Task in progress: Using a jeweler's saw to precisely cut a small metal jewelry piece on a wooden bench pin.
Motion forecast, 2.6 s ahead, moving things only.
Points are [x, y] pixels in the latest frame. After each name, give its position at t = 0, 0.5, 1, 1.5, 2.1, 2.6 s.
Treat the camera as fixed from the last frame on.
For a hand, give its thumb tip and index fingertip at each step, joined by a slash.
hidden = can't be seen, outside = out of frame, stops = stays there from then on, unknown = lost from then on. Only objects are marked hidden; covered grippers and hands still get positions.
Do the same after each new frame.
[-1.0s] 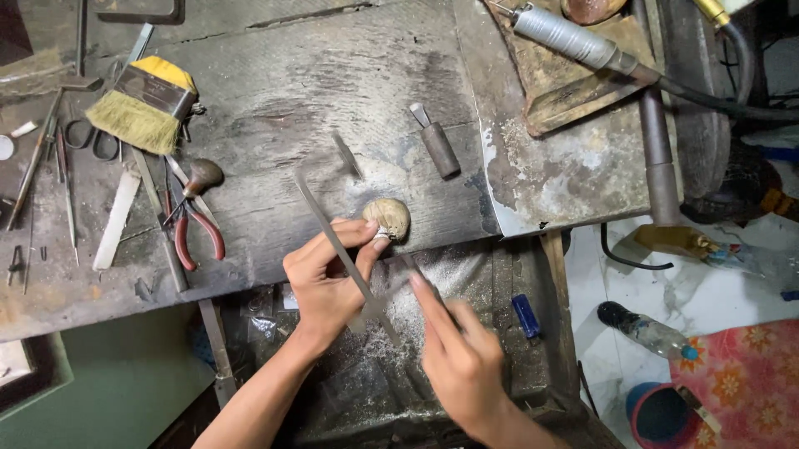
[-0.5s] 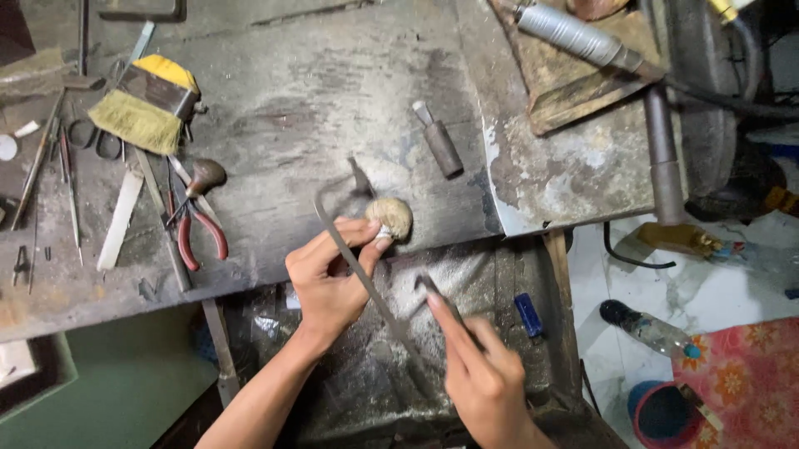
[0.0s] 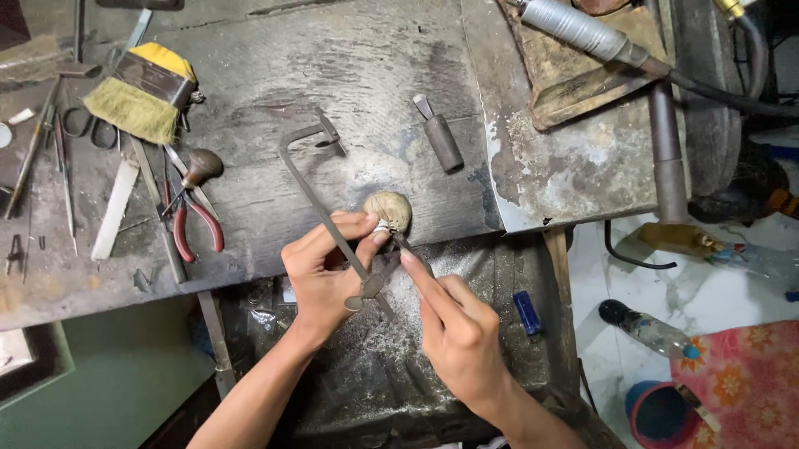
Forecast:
jeweler's saw: [342, 243] [371, 267] [399, 230] [410, 220] [402, 219] [410, 212]
right hand: [423, 286]/[410, 256] [435, 323]/[430, 291] [427, 308]/[427, 269] [419, 302]/[406, 276] [416, 303]/[405, 292] [424, 296]/[414, 270]

